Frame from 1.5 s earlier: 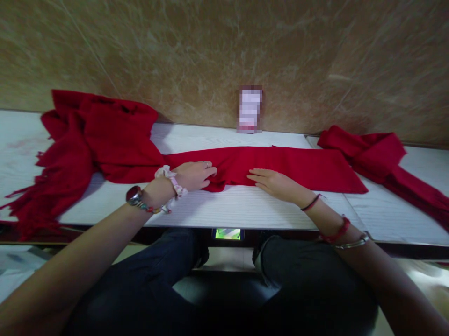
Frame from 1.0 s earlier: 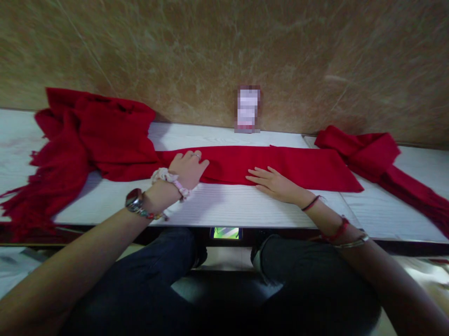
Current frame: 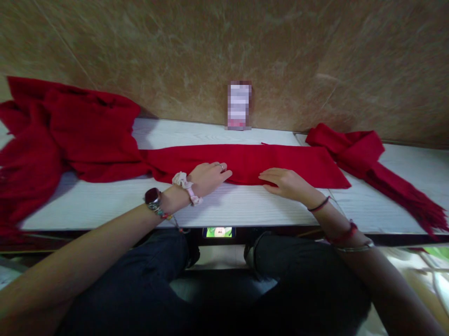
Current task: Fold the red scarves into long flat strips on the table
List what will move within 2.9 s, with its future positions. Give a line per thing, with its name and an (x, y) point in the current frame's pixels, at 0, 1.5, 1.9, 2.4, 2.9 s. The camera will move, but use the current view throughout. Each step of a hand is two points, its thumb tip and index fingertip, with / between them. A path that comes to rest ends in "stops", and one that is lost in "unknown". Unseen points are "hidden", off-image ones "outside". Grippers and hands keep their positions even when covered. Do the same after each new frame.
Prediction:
left hand: (222, 177)/(227, 177) (233, 181)/(237, 183) (232, 179)/(234, 180) (232, 179)/(236, 178) (227, 180)/(239, 180)
right hand: (264, 185)/(257, 180) (273, 179)/(270, 183) (264, 180)/(262, 184) (262, 180)/(259, 181) (264, 183)/(257, 183)

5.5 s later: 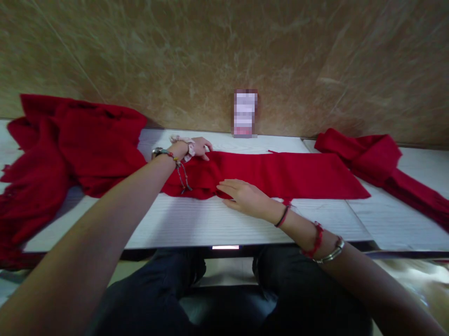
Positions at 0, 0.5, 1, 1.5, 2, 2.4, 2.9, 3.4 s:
right hand: (222, 199)/(215, 188) (222, 200)/(220, 187) (238, 187)/(227, 186) (236, 191)/(230, 192) (234, 194)/(227, 193) (237, 188)/(231, 186) (242, 191)/(235, 190) (247, 196)/(235, 190)

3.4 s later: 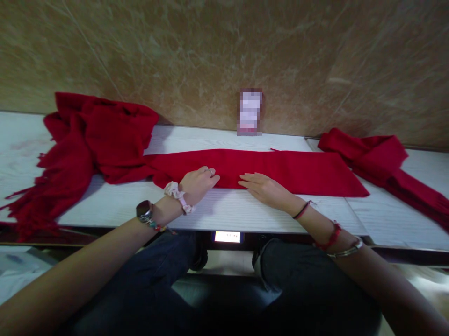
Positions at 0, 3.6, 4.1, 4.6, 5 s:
right hand: (248, 189)/(237, 183) (207, 187)/(197, 185) (228, 180)/(224, 163) (256, 176)/(254, 163) (261, 175)/(260, 163)

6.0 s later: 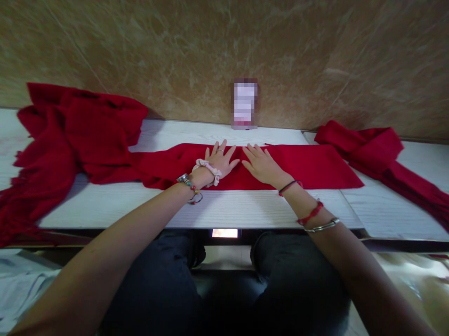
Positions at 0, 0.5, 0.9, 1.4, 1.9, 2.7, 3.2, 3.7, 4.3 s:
red fringed scarf: (226, 175) (226, 178) (226, 179) (227, 177) (228, 176) (227, 176) (225, 177) (218, 169) (212, 163)
right hand: (245, 163)/(245, 149) (283, 157)/(280, 149) (266, 160)/(262, 149) (295, 154)/(295, 145) (321, 154)/(319, 149) (319, 162)/(319, 153) (278, 173)/(272, 162) (291, 174)/(284, 162) (214, 194)/(203, 183)

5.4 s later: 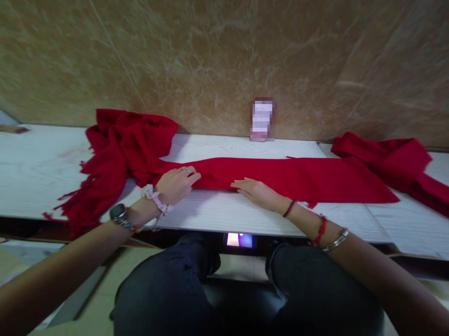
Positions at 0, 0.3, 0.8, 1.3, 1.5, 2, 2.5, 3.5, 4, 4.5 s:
red fringed scarf: (235, 172) (233, 169) (226, 181) (225, 179) (225, 180) (227, 183) (233, 174) (239, 174) stops
left hand: (191, 182)/(197, 181) (195, 186)/(199, 189) (198, 191)/(201, 193) (196, 193)/(200, 195) (192, 194)/(199, 194) (193, 193)/(198, 194) (172, 183)/(186, 170) (173, 190)/(183, 181) (130, 159)/(145, 154) (126, 169)/(136, 150)
right hand: (237, 192)/(227, 188) (233, 184)/(225, 181) (202, 164)/(202, 162) (202, 156)/(201, 155) (201, 158)/(200, 157) (200, 158)/(199, 157) (207, 181)/(206, 172) (212, 178)/(208, 174) stops

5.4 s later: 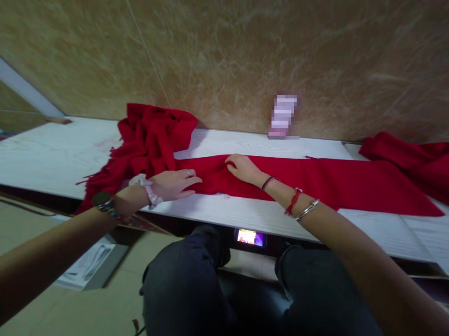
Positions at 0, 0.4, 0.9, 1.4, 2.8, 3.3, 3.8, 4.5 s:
red fringed scarf: (253, 178) (249, 180) (244, 180) (245, 180) (255, 177) (254, 176) (255, 169) (256, 175)
left hand: (193, 190)/(199, 183) (193, 186)/(212, 186) (204, 188)/(215, 189) (216, 179)/(218, 174) (229, 165)/(228, 155) (228, 165)/(228, 156) (205, 192)/(219, 184) (197, 186)/(203, 185)
right hand: (229, 165)/(224, 163) (216, 155)/(220, 153) (212, 153)/(214, 155) (222, 146)/(221, 140) (238, 172)/(238, 159) (270, 172)/(270, 161) (240, 198)/(234, 188) (223, 193)/(223, 190)

